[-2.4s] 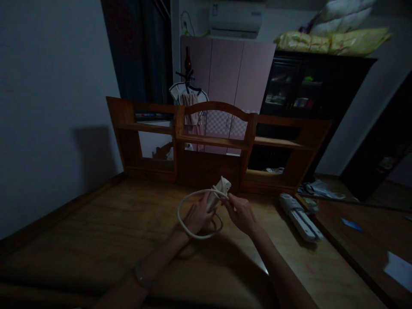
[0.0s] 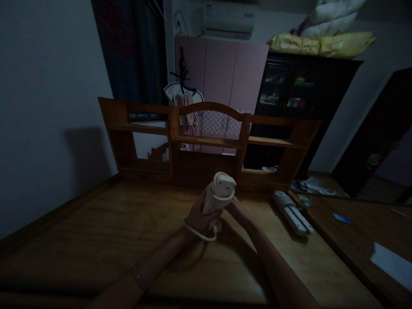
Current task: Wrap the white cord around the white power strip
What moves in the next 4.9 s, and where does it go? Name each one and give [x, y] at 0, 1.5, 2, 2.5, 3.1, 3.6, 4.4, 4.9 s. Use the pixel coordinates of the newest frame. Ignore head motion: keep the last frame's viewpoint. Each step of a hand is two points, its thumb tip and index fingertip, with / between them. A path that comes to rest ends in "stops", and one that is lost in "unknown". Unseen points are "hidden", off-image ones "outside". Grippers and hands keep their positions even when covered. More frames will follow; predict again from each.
white power strip with cord: [217, 199] hidden hidden [196, 196] [198, 193] [196, 190] [187, 185] [193, 187]

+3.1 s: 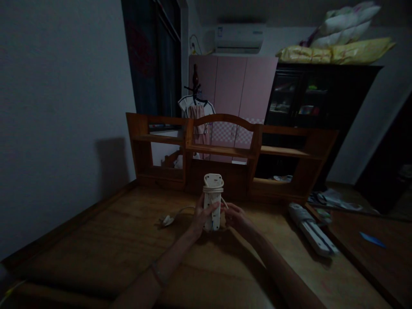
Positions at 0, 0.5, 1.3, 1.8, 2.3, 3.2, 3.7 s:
white power strip with cord: [212, 203] [210, 199] [201, 194] [206, 195] [216, 202] [225, 214] [233, 224]
left hand: [218, 203]/[213, 193] [217, 200]/[203, 183] [208, 196]/[193, 184] [210, 201]/[198, 185] [214, 213]/[215, 191] [216, 214]/[230, 202] [221, 223]/[237, 213]
right hand: [226, 210]/[222, 206] [237, 203]/[234, 201] [240, 204]/[236, 198] [241, 210]/[231, 200] [237, 213]/[227, 207] [239, 217]/[240, 206] [242, 222]/[246, 206]

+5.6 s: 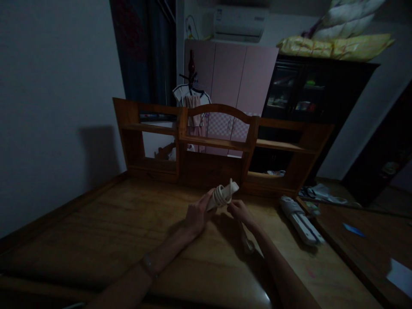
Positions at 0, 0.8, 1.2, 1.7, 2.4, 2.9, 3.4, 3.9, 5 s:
white power strip with cord: [217, 200] [215, 194] [215, 195] [216, 197] [216, 199] [204, 194] [211, 190] [206, 197] [235, 231]
left hand: [216, 207]/[215, 189] [214, 205]/[210, 189] [218, 208]/[209, 184] unknown
right hand: [225, 200]/[222, 207] [220, 202]/[223, 199] [222, 201]/[224, 203] [223, 200]/[225, 208] [224, 201]/[229, 210] [225, 206]/[227, 205] [230, 214]/[223, 204] [233, 212]/[229, 213] [228, 205]/[235, 208]

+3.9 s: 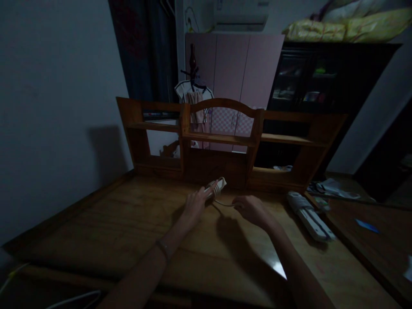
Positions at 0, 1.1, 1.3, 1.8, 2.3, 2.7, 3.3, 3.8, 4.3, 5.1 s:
white power strip with cord: [210, 192] [240, 226] [242, 226] [246, 227] [233, 199] [226, 203] [224, 211] stops
left hand: [203, 197]/[216, 182] [231, 223]/[239, 220] [234, 224]/[240, 222] [235, 227]/[246, 224] [234, 214]/[228, 193] [229, 208]/[224, 195] [225, 199]/[227, 197] [223, 198]/[227, 198] [222, 198]/[225, 203] unknown
right hand: [237, 207]/[234, 208] [232, 200]/[239, 203] [238, 194]/[244, 201] [239, 197]/[246, 207] [248, 184]/[235, 186] [233, 197]/[230, 192] [229, 200]/[227, 197] [227, 199]/[228, 199] stops

